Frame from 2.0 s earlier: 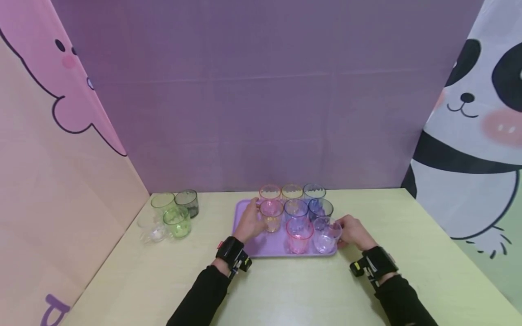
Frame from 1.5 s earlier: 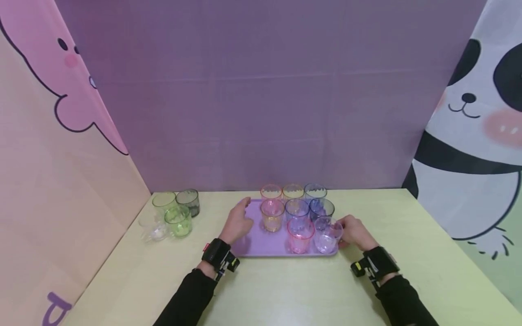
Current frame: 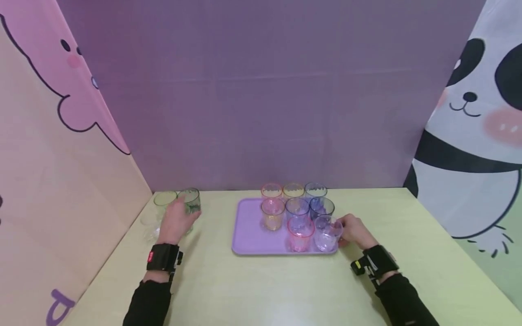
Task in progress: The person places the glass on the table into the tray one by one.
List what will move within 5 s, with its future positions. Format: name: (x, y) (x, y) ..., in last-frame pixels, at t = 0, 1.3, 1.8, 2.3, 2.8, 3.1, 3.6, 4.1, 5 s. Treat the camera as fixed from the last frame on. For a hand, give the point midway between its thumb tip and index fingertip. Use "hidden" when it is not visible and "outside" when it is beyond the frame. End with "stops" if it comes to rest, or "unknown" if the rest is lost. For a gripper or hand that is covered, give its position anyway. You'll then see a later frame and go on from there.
light green glass: hidden (190, 213) (208, 208) (227, 211) (248, 220) (258, 225) (268, 230) (272, 233) (273, 233)
left hand: (193, 203) (196, 206) (210, 201) (231, 205) (255, 212) (263, 218) (273, 226) (275, 230) (274, 231)

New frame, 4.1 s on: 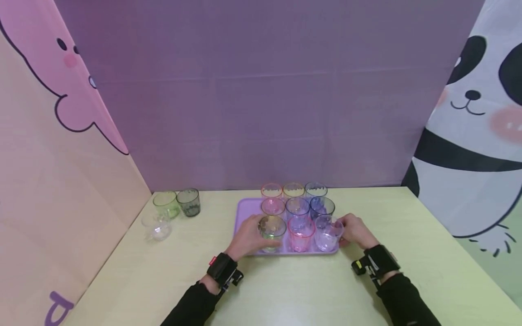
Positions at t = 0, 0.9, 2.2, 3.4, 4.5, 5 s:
clear colorless glass: (157, 225) (157, 225) (157, 225) hidden (154, 216) (169, 198)
left hand: (275, 231) (274, 231) (201, 196) (163, 218) (161, 205) (174, 192)

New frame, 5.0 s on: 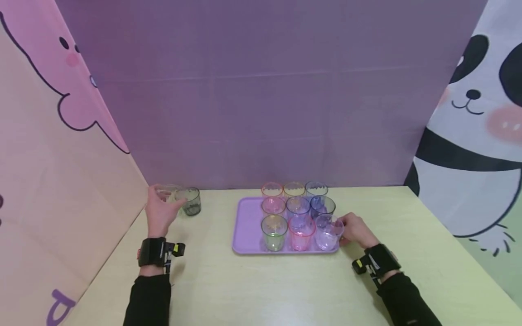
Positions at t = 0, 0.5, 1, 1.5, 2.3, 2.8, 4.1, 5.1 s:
clear colorless glass: (170, 197) (203, 194) (224, 192) (237, 190) (250, 195) stops
left hand: (175, 191) (209, 189) (228, 185) (243, 187) (251, 195) (252, 194) (230, 187) (164, 192)

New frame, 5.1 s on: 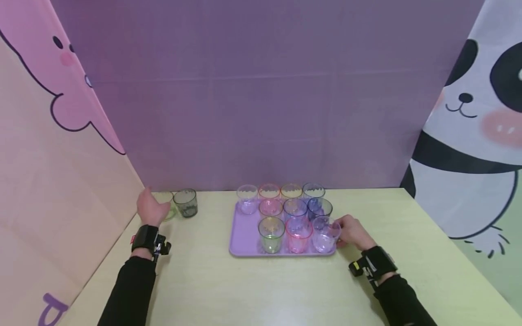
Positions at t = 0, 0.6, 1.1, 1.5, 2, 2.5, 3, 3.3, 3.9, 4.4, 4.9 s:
light green glass: (167, 206) (164, 204) (162, 205) (156, 202) (156, 196) (161, 193) (176, 190) (189, 192) (213, 197) (231, 203) (241, 211)
left hand: (160, 194) (163, 201) (161, 200) (157, 194) (158, 186) (165, 182) (183, 181) (196, 182) (220, 189) (236, 197) (246, 204)

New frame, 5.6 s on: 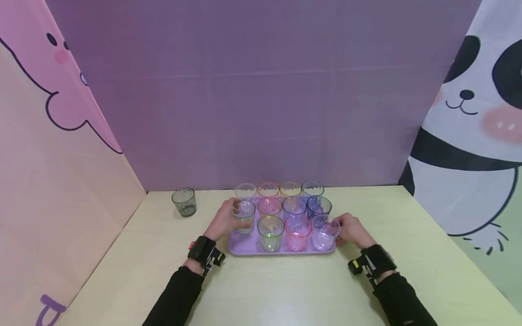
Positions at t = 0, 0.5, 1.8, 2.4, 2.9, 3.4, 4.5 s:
dark gray glass: (184, 202) (184, 202) (184, 202) (184, 202) (185, 200) (186, 201) (200, 204)
left hand: (248, 212) (248, 210) (238, 197) (191, 188) (184, 194) (187, 196) (207, 193)

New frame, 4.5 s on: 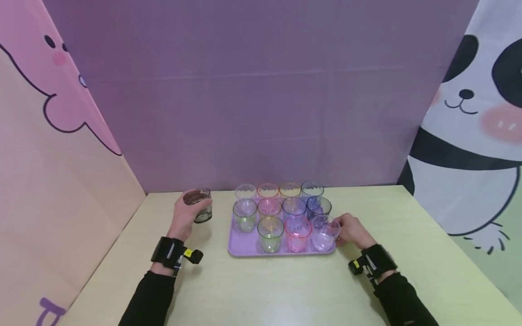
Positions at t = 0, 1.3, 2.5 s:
dark gray glass: (198, 206) (238, 231) (243, 235)
left hand: (206, 194) (244, 230) (245, 233)

